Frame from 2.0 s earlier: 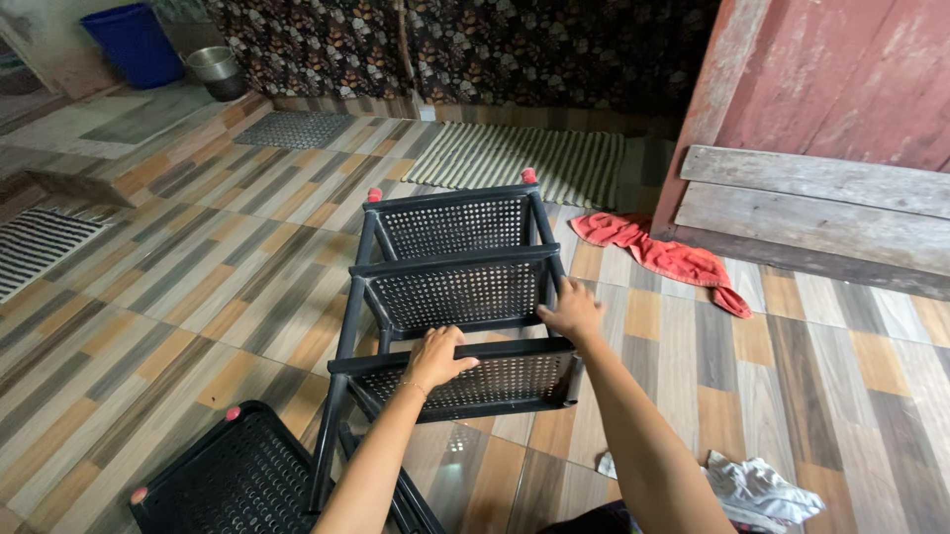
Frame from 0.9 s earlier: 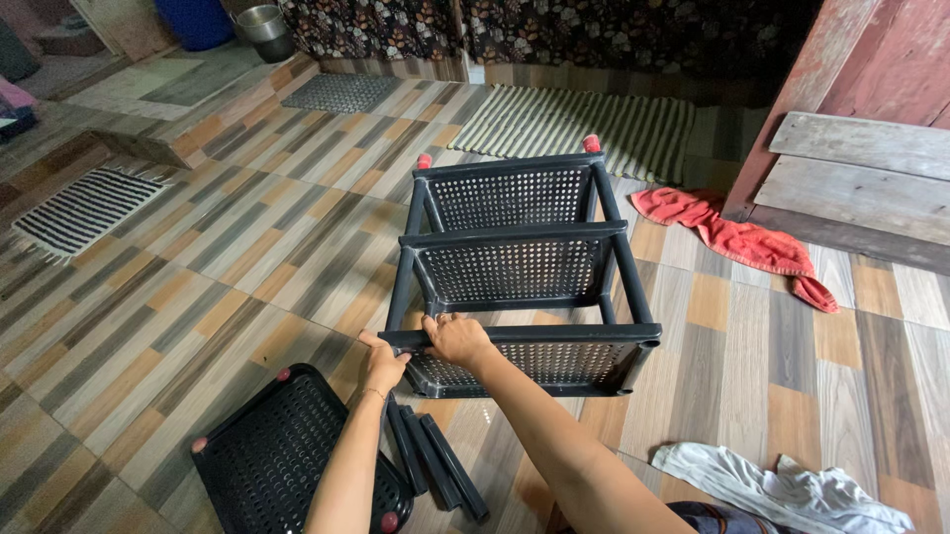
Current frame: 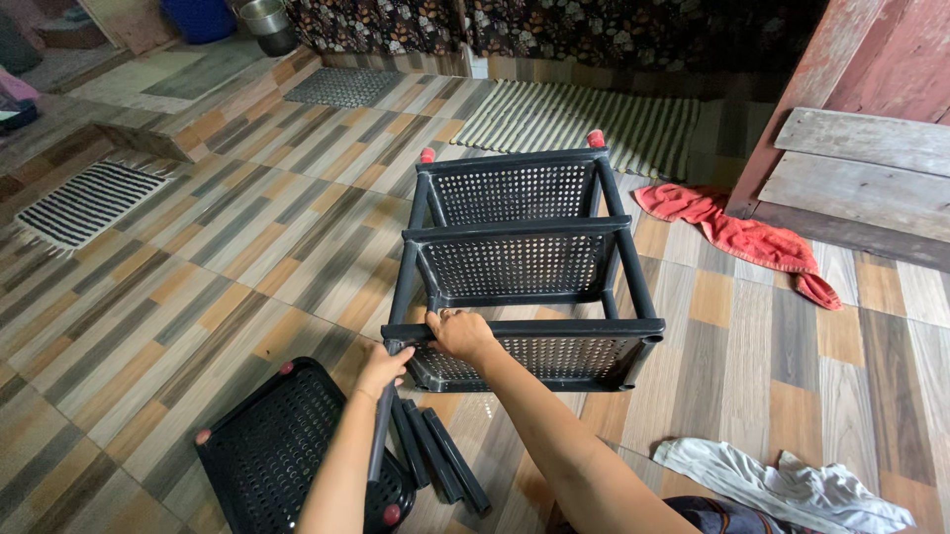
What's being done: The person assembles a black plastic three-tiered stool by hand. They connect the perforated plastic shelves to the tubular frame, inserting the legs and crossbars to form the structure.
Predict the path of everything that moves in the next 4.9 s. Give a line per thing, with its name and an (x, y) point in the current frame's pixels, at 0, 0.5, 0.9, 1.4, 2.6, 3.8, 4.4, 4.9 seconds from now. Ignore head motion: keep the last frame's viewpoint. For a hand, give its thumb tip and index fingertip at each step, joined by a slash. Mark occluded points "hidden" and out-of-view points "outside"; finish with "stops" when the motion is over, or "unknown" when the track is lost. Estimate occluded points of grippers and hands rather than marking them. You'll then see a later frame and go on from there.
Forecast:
black plastic rack frame with red feet: (518, 264) (517, 262) (516, 264) (518, 263) (517, 271) (458, 267) (450, 264) (451, 262)
black perforated shelf: (525, 356) (525, 354) (524, 356) (525, 355) (533, 361) (561, 272) stops
black plastic tube: (382, 420) (389, 427) (411, 427) (422, 443) (437, 451) hidden hidden hidden
left hand: (412, 349)/(392, 352) (413, 351)/(388, 352) (410, 370)/(405, 376) (422, 397)/(400, 401) (378, 323)/(386, 328) (501, 337)/(510, 346) (511, 356)/(498, 347) (506, 349)/(506, 323)
right hand: (430, 345)/(437, 320) (430, 344)/(436, 319) (429, 344)/(435, 321) (430, 343)/(437, 321) (458, 357)/(443, 333) (535, 301)/(524, 292) (549, 323)/(526, 281) (502, 356)/(516, 314)

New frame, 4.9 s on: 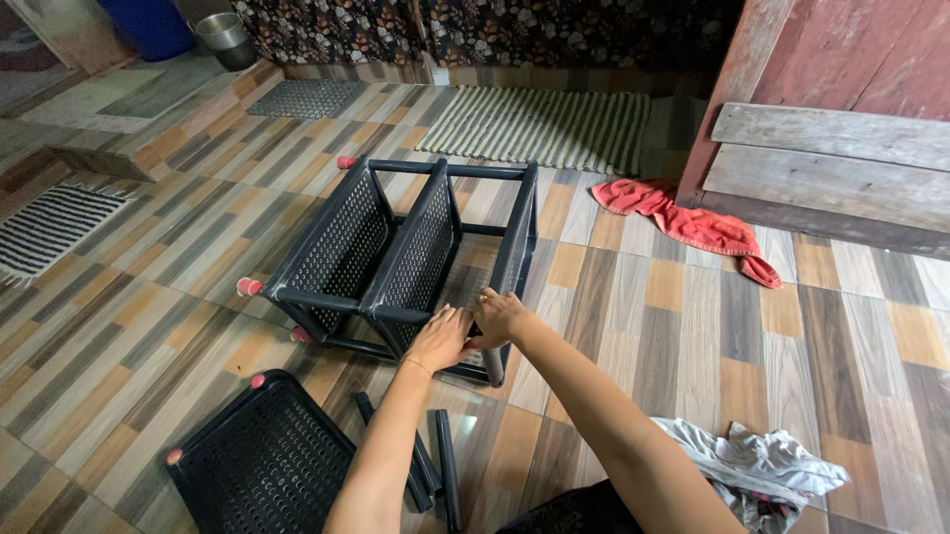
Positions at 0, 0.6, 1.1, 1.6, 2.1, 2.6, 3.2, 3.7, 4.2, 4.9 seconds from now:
black plastic rack frame with red feet: (411, 264) (413, 269) (413, 267) (412, 264) (403, 265) (402, 263) (390, 257) (379, 262) (385, 251) (391, 250)
black perforated shelf: (514, 264) (517, 267) (517, 266) (517, 263) (515, 283) (517, 290) (519, 255) (507, 271) (512, 273) (515, 274)
left hand: (471, 345)/(469, 320) (479, 344)/(482, 324) (484, 346)/(478, 318) (473, 359)/(466, 335) (463, 364)/(466, 348) (467, 338)/(472, 329) (478, 307)/(473, 305) (469, 289)/(466, 276) (470, 283)/(471, 250) (477, 277)/(469, 251)
right hand: (465, 351)/(478, 310) (484, 352)/(491, 324) (494, 355)/(498, 325) (485, 335)/(490, 311) (466, 273)/(472, 244) (488, 250)/(486, 199) (487, 278)/(496, 272) (479, 291)/(487, 262) (476, 279)/(487, 248) (481, 276)/(488, 257)

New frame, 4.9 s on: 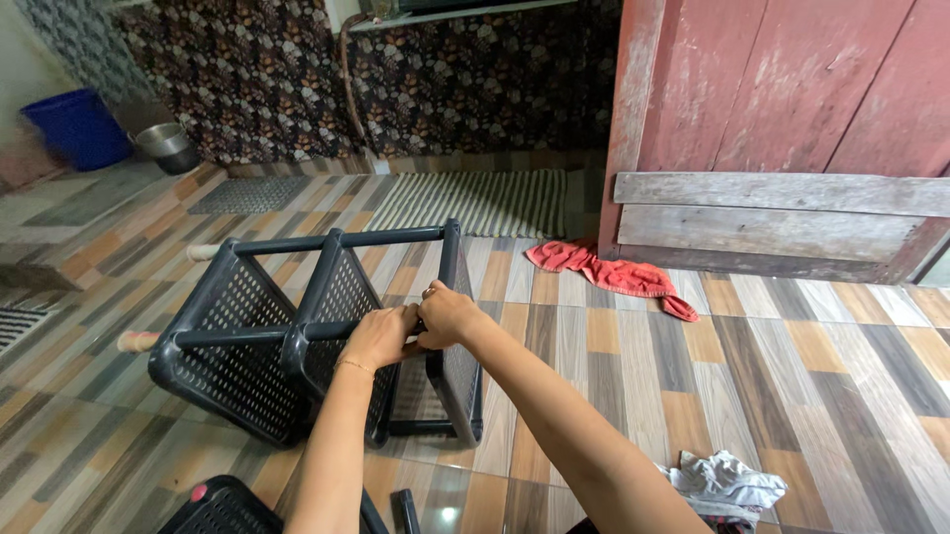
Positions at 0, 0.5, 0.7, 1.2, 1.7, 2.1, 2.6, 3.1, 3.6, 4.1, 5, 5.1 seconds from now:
black plastic rack frame with red feet: (335, 326) (332, 325) (330, 326) (332, 331) (335, 335) (335, 338) (336, 349) (333, 378) (337, 365) (356, 357) stops
black perforated shelf: (457, 335) (459, 334) (461, 335) (462, 334) (460, 337) (458, 336) (467, 331) (476, 349) (470, 333) stops
left hand: (421, 343)/(411, 318) (425, 337)/(412, 317) (417, 328)/(408, 314) (352, 337)/(347, 305) (314, 346)/(252, 324) (330, 377)/(297, 386) (341, 372)/(292, 376) (337, 336)/(293, 336) (352, 368)/(313, 357) (362, 385)/(333, 387) (364, 371)/(337, 372) (364, 370)/(337, 370)
right hand: (424, 341)/(430, 322) (430, 338)/(435, 320) (442, 336)/(439, 320) (447, 321)/(440, 307) (432, 335)/(447, 270) (433, 327)/(448, 276) (430, 308)/(471, 262) (448, 337)/(480, 298) (461, 348)/(479, 314) (463, 356)/(480, 325) (461, 339)/(476, 314) (460, 337)/(475, 313)

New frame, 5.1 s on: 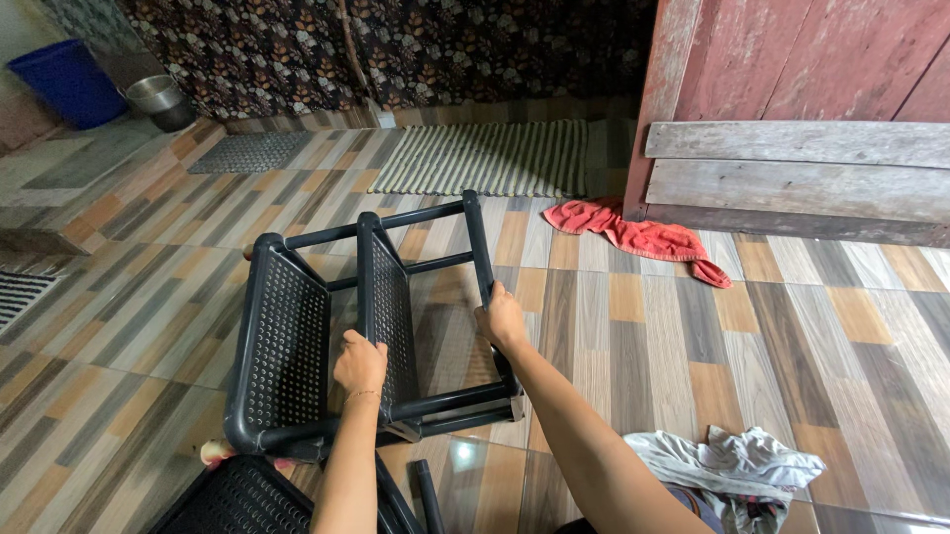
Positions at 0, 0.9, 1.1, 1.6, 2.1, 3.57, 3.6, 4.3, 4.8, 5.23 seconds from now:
black plastic rack frame with red feet: (377, 329) (384, 335) (385, 336) (385, 339) (390, 336) (376, 316) (373, 316) (355, 312) stops
black perforated shelf: (490, 301) (495, 312) (495, 310) (496, 320) (498, 314) (490, 289) (490, 289) (469, 264) (465, 267) (477, 270)
left hand: (382, 342)/(354, 342) (386, 334)/(362, 335) (388, 335)/(361, 332) (477, 389)/(455, 363) (509, 394)/(486, 377) (498, 345)/(465, 342) (496, 341)/(463, 338) (474, 318)/(444, 314) (459, 312)/(427, 309) (457, 378)/(448, 347)
right hand: (481, 309)/(498, 283) (478, 304)/(498, 288) (476, 299)/(491, 288) (473, 345)/(476, 334) (485, 363)/(480, 341) (526, 330)/(541, 300) (528, 336)/(542, 303) (500, 380)/(513, 341) (493, 379)/(505, 335) (488, 375)/(505, 335)

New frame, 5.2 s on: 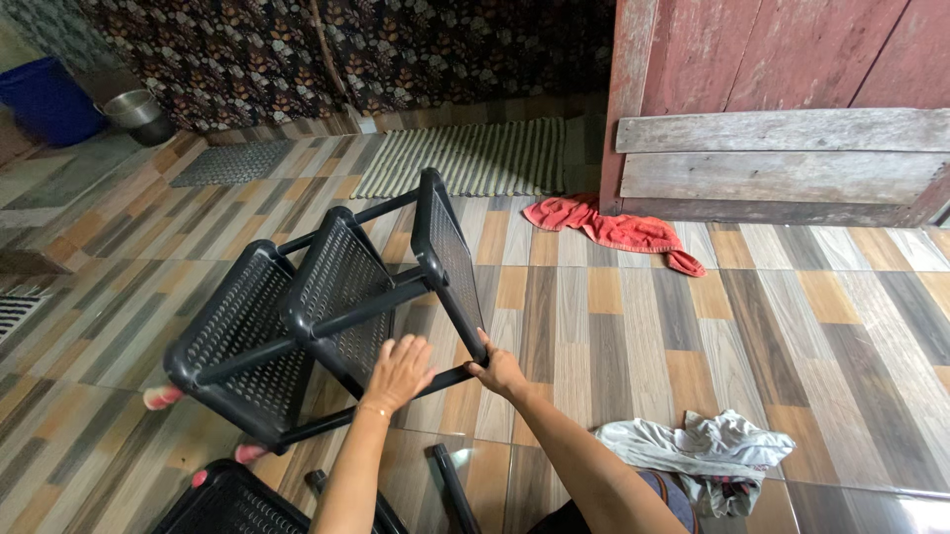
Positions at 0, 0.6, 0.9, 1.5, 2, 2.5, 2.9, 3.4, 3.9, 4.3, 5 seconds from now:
black plastic rack frame with red feet: (334, 309) (339, 299) (327, 294) (322, 299) (323, 315) (324, 323) (320, 323) (321, 324) (320, 326) (320, 325) (311, 325)
black perforated shelf: (451, 264) (463, 264) (460, 246) (458, 256) (458, 291) (464, 303) (461, 303) (465, 303) (475, 304) (477, 304) (496, 292)
left hand: (437, 370)/(426, 340) (419, 369)/(395, 357) (408, 350)/(392, 334) (389, 320)/(376, 316) (378, 328)/(368, 319) (417, 335)/(385, 302) (446, 326)/(417, 285) (450, 328)/(420, 283) (452, 323)/(420, 283) (443, 315)/(414, 293) (435, 313)/(403, 289)
right hand: (468, 366)/(484, 327) (462, 335)/(480, 316) (458, 310)/(487, 314) (424, 310)/(437, 288) (429, 319)/(423, 288) (429, 316)/(432, 287) (434, 315)/(431, 288) (432, 315)/(429, 288) (438, 314)/(431, 284) (453, 296)/(427, 264) (514, 274)/(504, 245)

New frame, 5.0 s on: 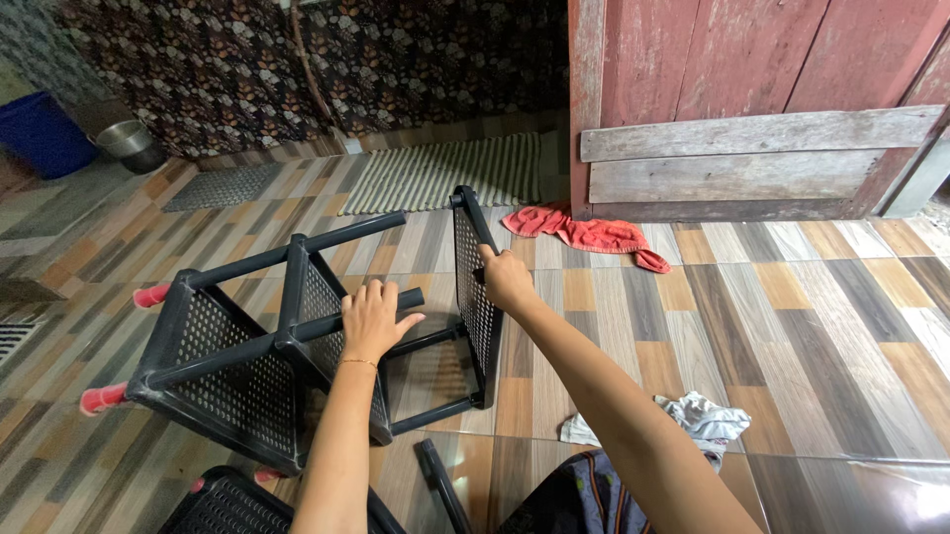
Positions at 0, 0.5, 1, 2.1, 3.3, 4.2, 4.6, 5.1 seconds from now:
black perforated shelf: (477, 294) (469, 245) (371, 188) outside outside outside outside outside
black perforated shelf with pink caps: (233, 506) (233, 506) (233, 506) (233, 506) (233, 506) outside outside outside
left hand: (422, 318)/(390, 297) (426, 308)/(389, 277) (343, 242)/(349, 232) outside outside outside outside outside
right hand: (493, 279)/(483, 253) (488, 261)/(470, 235) (415, 256)/(386, 239) (130, 496)/(54, 423) (176, 524)/(159, 485) (251, 527)/(235, 506) (255, 533)/(235, 509) outside/(253, 511)

